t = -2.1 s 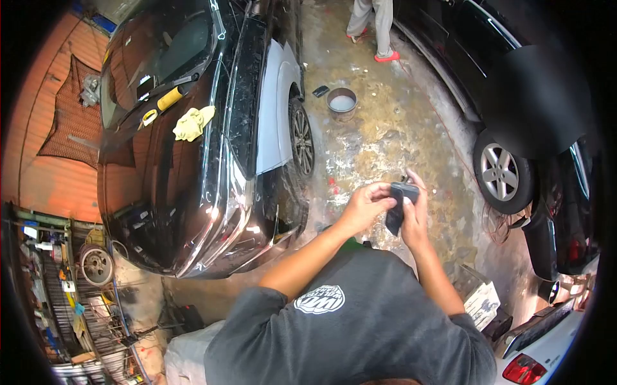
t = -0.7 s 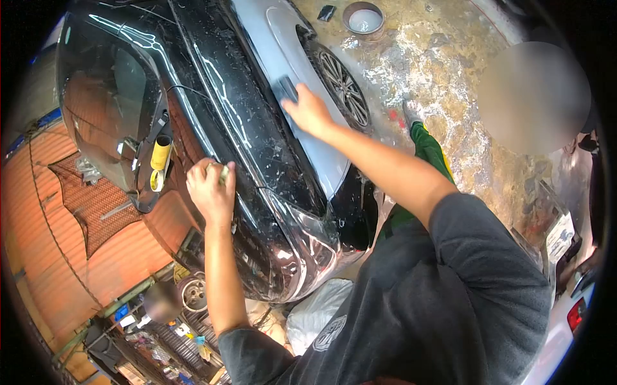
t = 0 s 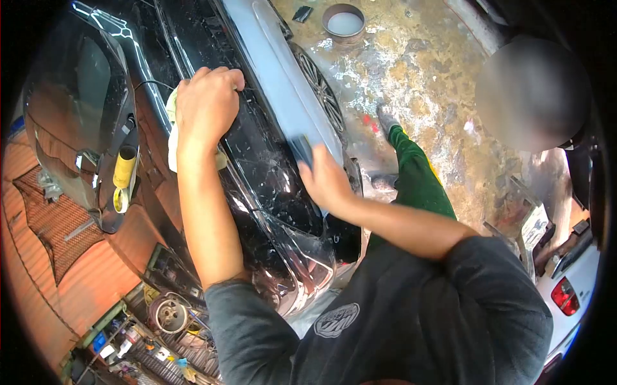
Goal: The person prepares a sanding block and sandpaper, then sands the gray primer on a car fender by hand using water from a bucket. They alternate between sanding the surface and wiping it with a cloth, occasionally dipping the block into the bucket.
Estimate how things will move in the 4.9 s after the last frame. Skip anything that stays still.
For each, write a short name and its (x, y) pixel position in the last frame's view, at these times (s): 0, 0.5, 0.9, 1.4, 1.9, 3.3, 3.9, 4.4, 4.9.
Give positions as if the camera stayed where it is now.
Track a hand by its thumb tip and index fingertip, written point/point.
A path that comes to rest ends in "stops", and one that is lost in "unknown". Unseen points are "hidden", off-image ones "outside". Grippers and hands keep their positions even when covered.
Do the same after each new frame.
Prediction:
dark rectangular sanding block: (303, 152) (292, 131) (251, 43) (263, 65) (297, 137) (239, 17) (304, 92) (188, 49) (204, 43)
dark gray sandpaper sheet: (303, 152) (292, 131) (251, 43) (263, 65) (297, 137) (239, 17) (304, 92) (188, 49) (204, 43)
yellow-green cloth: (181, 135) (172, 154) (169, 158) (167, 147) (169, 143) (169, 116) (246, 120) (246, 60) (268, 44)
left hand: (229, 91)/(234, 87) (246, 106)/(245, 101) (242, 88)/(239, 81) (242, 86)/(237, 79) (242, 86)/(238, 76) (234, 81)/(235, 67) (260, 94)/(257, 82) (202, 55)/(200, 50) (218, 51)/(215, 49)
right hand: (301, 164)/(313, 152) (293, 147)/(304, 135) (255, 62)/(263, 56) (262, 80)/(270, 71) (296, 149)/(301, 131) (240, 31)/(245, 27) (296, 102)/(308, 73) (281, 154)/(279, 115) (233, 55)/(239, 30)

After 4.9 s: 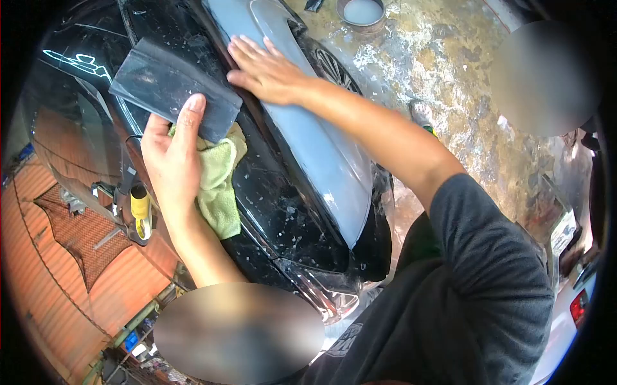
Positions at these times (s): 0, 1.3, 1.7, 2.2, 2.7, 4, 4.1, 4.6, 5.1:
dark rectangular sanding block: (176, 90) (202, 85) (203, 88) (201, 99) (210, 91) (209, 92) (208, 94) (369, 156) (501, 99)
dark gray sandpaper sheet: (176, 90) (202, 85) (203, 88) (201, 99) (210, 91) (209, 92) (208, 94) (369, 156) (501, 99)
yellow-green cloth: (219, 177) (223, 175) (224, 177) (233, 186) (228, 183) (230, 183) (228, 180) (370, 224) (506, 170)
left hand: (195, 99)/(195, 91) (211, 92)/(212, 94) (215, 96)/(215, 97) (214, 105)/(214, 101) (229, 103)/(231, 96) (220, 98)/(229, 97) (217, 98)/(224, 96) (395, 178)/(386, 165) (513, 129)/(493, 111)
right hand: (228, 81)/(232, 43) (368, 276)/(353, 246) (339, 236)/(334, 197) (326, 213)/(322, 169) (225, 38)/(236, 20) (353, 246)/(352, 207) (363, 255)/(360, 219) (453, 179)/(443, 144) (522, 85)/(502, 78)

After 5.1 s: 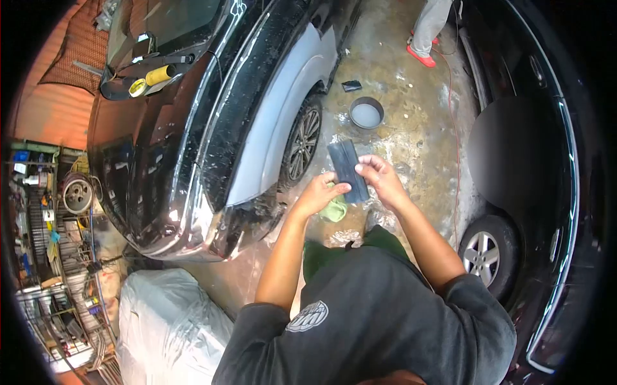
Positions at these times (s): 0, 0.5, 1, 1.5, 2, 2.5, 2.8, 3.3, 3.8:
dark rectangular sanding block: (348, 171) (383, 170) (384, 180) (404, 151) (412, 158) (407, 161) (393, 179) (397, 175) (393, 168)
dark gray sandpaper sheet: (348, 171) (383, 170) (381, 181) (378, 162) (352, 162) (381, 177) (377, 177) (386, 174) (381, 157)
yellow-green cloth: (334, 209) (362, 206) (363, 204) (365, 213) (358, 200) (372, 205) (365, 215) stops
left hand: (347, 189)/(346, 181) (382, 182)/(374, 177) (370, 185)/(369, 186) (365, 199)/(362, 176) (343, 174)/(343, 175) (382, 177)/(378, 176) (373, 179)/(373, 184) (386, 180)/(377, 165) (380, 173)/(376, 161)
right hand: (358, 166)/(354, 163) (385, 168)/(390, 162) (388, 186)/(391, 173) (408, 131)/(382, 138) (420, 135)/(401, 139) (414, 150)/(394, 135) (383, 187)/(386, 150) (389, 192)/(395, 148) (402, 178)/(404, 141)

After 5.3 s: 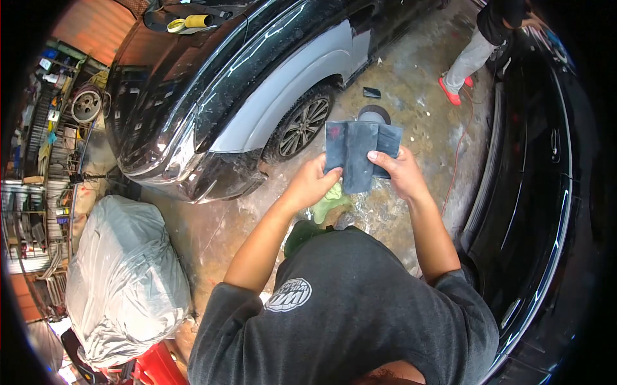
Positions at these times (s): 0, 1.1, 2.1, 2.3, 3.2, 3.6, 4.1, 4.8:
dark rectangular sanding block: (360, 158) (296, 153) (367, 124) (370, 118) (343, 132) (330, 140) (252, 128) (245, 140)
dark gray sandpaper sheet: (359, 149) (294, 153) (367, 124) (370, 118) (343, 132) (330, 140) (250, 130) (244, 142)
yellow-green cloth: (330, 201) (320, 211) (325, 142) stops
small dark round bucket: (374, 116) (374, 116) (369, 117) (374, 120) (346, 128) (332, 142) stops
left hand: (341, 171)/(341, 160) (298, 158)/(299, 171) (326, 136)/(325, 133) (309, 153)/(307, 151) (310, 176)/(303, 173) (307, 182)/(300, 181) (308, 180)/(302, 179) (302, 185)/(295, 183)
right hand: (370, 154)/(366, 146) (304, 157)/(287, 138) (363, 125)/(369, 120) (368, 120)/(373, 115) (336, 141)/(337, 143) (333, 142)/(332, 137) (254, 134)/(247, 141) (250, 140)/(242, 150)

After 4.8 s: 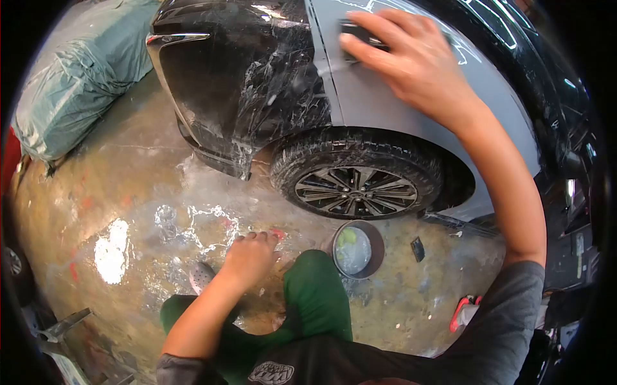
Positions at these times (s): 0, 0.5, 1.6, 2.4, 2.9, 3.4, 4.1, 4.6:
dark rectangular sanding block: (386, 40) (374, 37) (359, 29) (400, 26) outside outside outside outside
dark gray sandpaper sheet: (376, 40) (364, 38) (351, 31) (390, 26) outside outside outside outside
left hand: (279, 256)/(274, 238) (270, 254)/(265, 238) (262, 251)/(256, 236) (255, 251)/(249, 237) (267, 250)/(261, 238) (258, 251)/(252, 237) (265, 250)/(258, 239) (265, 250)/(259, 241)
right hand: (381, 60)/(348, 39) (369, 58)/(331, 45) (356, 42)/(318, 29) (396, 44)/(371, 21) (351, 11)/outside (335, 1)/outside (332, 7)/outside (349, 14)/(314, 1)

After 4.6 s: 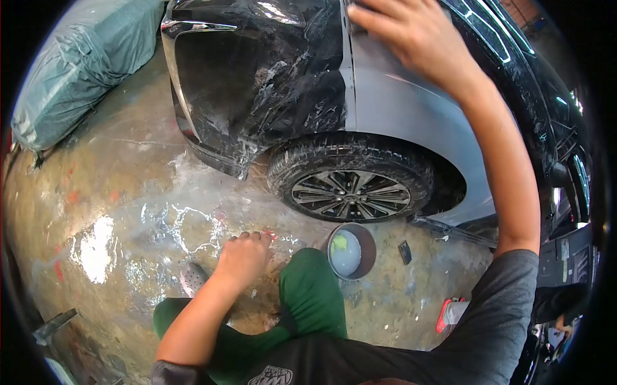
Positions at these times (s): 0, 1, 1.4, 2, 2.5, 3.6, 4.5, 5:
dark rectangular sanding block: (384, 14) (464, 77) (443, 51) (480, 91) (434, 54) (418, 75) (488, 124) (467, 103)
dark gray sandpaper sheet: (378, 14) (459, 76) (437, 50) (476, 88) (427, 52) (411, 73) (484, 123) (465, 101)
left hand: (270, 251)/(263, 241) (249, 255)/(242, 244) (260, 244)/(254, 235) (249, 250)/(244, 238) (270, 246)/(264, 233) (275, 250)/(270, 236) (258, 243)/(254, 231) (272, 237)/(268, 224)
right hand: (383, 31)/(356, 14) (461, 90)/(453, 68) (442, 65)/(428, 39) (475, 101)/(472, 81) (426, 67)/(412, 44) (409, 90)/(398, 71) (482, 133)/(490, 109) (450, 106)/(453, 81)

